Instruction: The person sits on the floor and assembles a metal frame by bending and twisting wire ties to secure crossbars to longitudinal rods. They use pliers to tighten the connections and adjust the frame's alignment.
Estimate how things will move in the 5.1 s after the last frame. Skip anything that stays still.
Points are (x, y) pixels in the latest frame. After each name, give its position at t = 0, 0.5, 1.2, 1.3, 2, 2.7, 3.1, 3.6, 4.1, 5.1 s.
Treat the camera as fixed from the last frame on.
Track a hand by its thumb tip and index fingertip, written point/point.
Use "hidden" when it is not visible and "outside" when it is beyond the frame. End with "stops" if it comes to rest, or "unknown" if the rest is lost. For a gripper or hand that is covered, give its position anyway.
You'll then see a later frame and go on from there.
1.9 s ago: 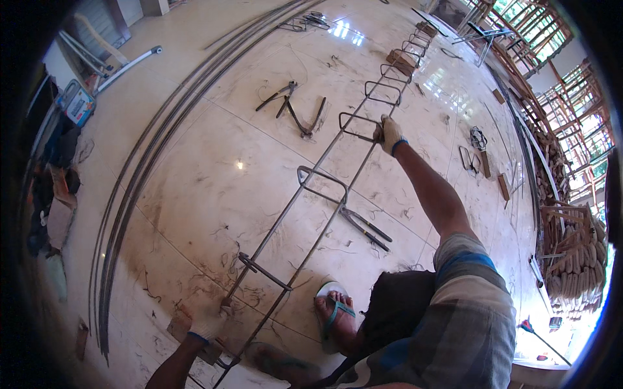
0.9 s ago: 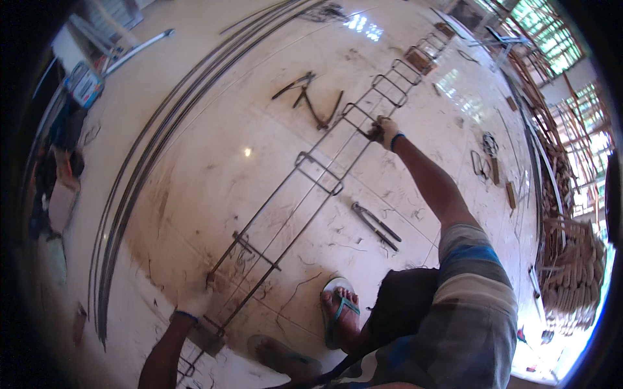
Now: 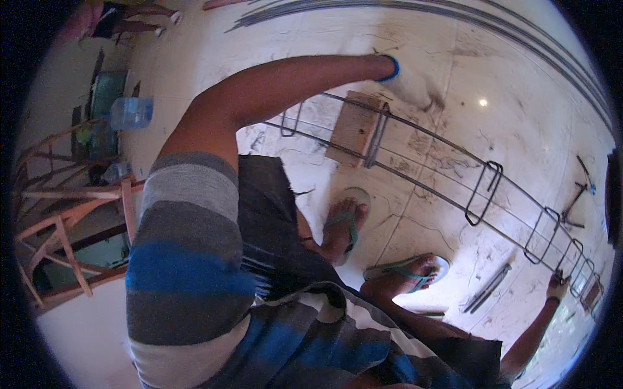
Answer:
rebar frame with rectangular stirrups: (484, 193) (559, 245) stops
pair of long steel rods: hidden hidden (136, 117) (136, 117) (136, 117) (439, 144) (495, 211) (534, 261) (537, 271) (547, 284)
left hand: (430, 108)/(442, 109) (402, 73)/(405, 70) (462, 54)/(459, 42) (416, 26)/(417, 20) (321, 71)/(330, 66) (360, 100)/(366, 86) (422, 142)/(429, 123) (439, 170)/(440, 159) (425, 178)/(420, 171) (432, 186)/(420, 174)
right hand: (570, 276)/(567, 273) (599, 228)/(606, 226) (506, 127)/(504, 114) (515, 139)/(511, 129) (538, 156)/(533, 147) (541, 185)/(540, 176) (525, 181)/(526, 166) (502, 205)/(508, 202) (507, 220)/(512, 217) (510, 228)/(519, 224)

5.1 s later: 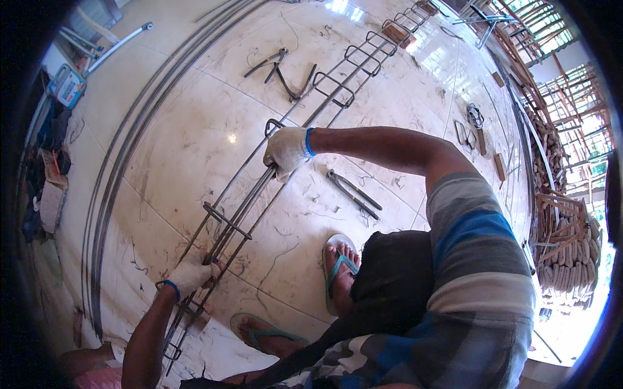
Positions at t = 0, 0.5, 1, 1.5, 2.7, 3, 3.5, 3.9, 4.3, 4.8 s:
pair of long steel rods: (258, 190) (258, 188) (262, 179) (263, 180) (303, 125) (303, 119) (300, 121) (301, 117) (291, 109) (301, 100)
left hand: (224, 266)/(217, 272) (224, 266)/(220, 266) (227, 269)/(221, 270) (234, 252)/(231, 247) (229, 270)/(227, 260) (225, 281)/(231, 260) (228, 280)/(230, 271) (226, 284)/(227, 282) (219, 282)/(221, 286) (206, 294)/(201, 295)
right hand: (282, 179)/(283, 166) (283, 180)/(283, 166) (283, 183)/(283, 169) (285, 172)/(277, 160) (381, 60)/(369, 65) (377, 57)/(364, 62) (384, 57)/(369, 59) (378, 58)/(369, 63) (370, 56)/(363, 59) (351, 70)/(350, 73)

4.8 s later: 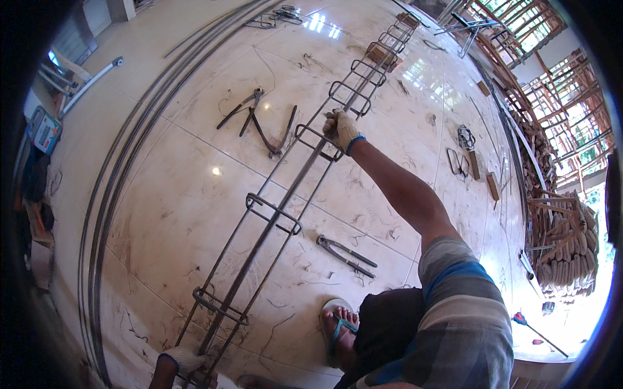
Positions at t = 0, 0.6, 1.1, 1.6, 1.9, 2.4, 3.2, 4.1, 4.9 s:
left hand: (210, 362)/(205, 361) (209, 351)/(199, 349) (207, 336)/(211, 333) (207, 333)/(212, 328) (203, 341)/(212, 336) (218, 312)/(218, 302) (214, 324)/(215, 319) (214, 325)/(218, 325) (221, 332)/(223, 334)
right hand: (335, 110)/(334, 113) (342, 98)/(340, 99) (325, 107)/(319, 114) (329, 109)/(324, 114) (333, 113)/(329, 117) (329, 110)/(323, 114) (333, 111)/(330, 116) stops

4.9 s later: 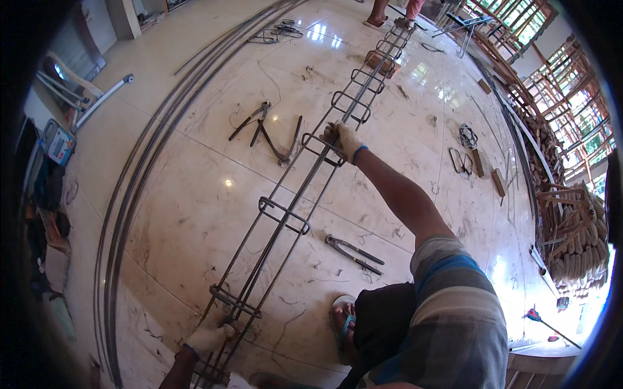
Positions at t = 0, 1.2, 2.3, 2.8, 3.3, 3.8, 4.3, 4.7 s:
pair of long steel rods: (290, 208) (289, 205) (280, 218) (284, 189) (267, 219) (264, 216) (234, 306) (235, 303)
left hand: (235, 326)/(237, 329) (229, 321)/(232, 319) (224, 332)/(222, 323) outside outside outside outside outside
right hand: (335, 121)/(332, 125) (334, 120)/(329, 123) (338, 109)/(329, 113) (345, 95)/(346, 100) (349, 95)/(347, 95) (342, 100)/(344, 106) (274, 134)/(259, 126) (277, 144)/(262, 136)

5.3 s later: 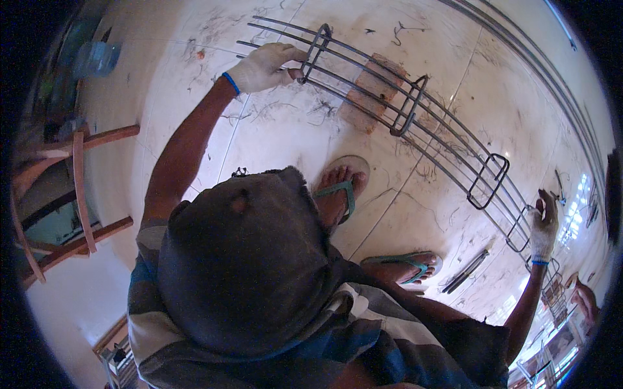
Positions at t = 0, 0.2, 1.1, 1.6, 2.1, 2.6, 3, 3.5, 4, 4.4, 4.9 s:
thin tie wire: (414, 192) (414, 192) (414, 192) (414, 192) (370, 189) (377, 152) (398, 131) (394, 148) (347, 114) (376, 155) (328, 150)
left hand: (297, 75)/(302, 56) (294, 79)/(301, 55) (265, 61)/(275, 42) (319, 161)/(309, 176) (335, 156)/(330, 155) (349, 150)/(350, 153) (353, 104)/(378, 103) (333, 122)/(351, 125) (301, 130)/(322, 125) (342, 178)/(364, 169) (328, 154)/(350, 141)
right hand: (539, 210)/(541, 193) (538, 212)/(539, 195) (433, 286)/(442, 280) (420, 206)/(424, 193) (401, 208)/(401, 197) (405, 191)/(396, 181) (400, 166)/(383, 166) (464, 189)/(434, 164) (402, 130)/(407, 107) (409, 126)/(390, 118) (328, 161)/(322, 168)

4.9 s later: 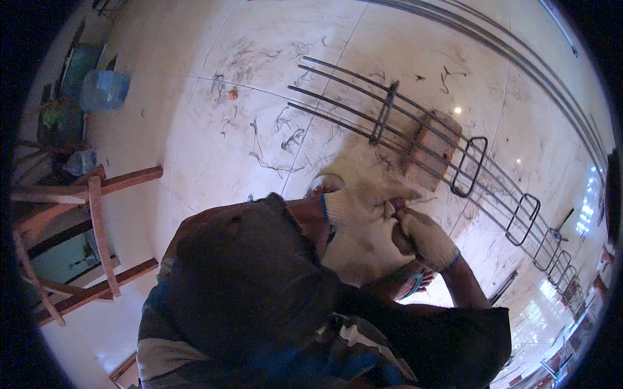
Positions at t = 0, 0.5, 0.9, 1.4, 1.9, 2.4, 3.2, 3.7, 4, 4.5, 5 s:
pair of long steel rods: (487, 183) (487, 183) (487, 183) (487, 183) (487, 183) (487, 183) (487, 183) (469, 181) (467, 183) (481, 191) (490, 184)
thin tie wire: (389, 204) (426, 203) (426, 205) (423, 208) (424, 210) (423, 209) (385, 161) (386, 151) (384, 151) (389, 150) (390, 156)
left hand: (396, 213)/(413, 197) (264, 55)/(273, 43) (279, 47)/(304, 43) (256, 46)/(274, 35) (259, 41)/(283, 33) (302, 93)/(320, 86) (362, 142)/(373, 109) (369, 143)/(377, 119) (365, 142)/(374, 125) (369, 142)/(374, 131) (369, 144)/(367, 135)
right hand: (401, 222)/(392, 226) (437, 200)/(427, 203) (435, 202)/(425, 204) (433, 202)/(424, 206) (433, 205)/(425, 207) (433, 205)/(424, 205) (402, 176)/(400, 174) (406, 152)/(413, 145) (407, 155)/(412, 151) (403, 157)/(409, 163) (404, 157)/(411, 168)

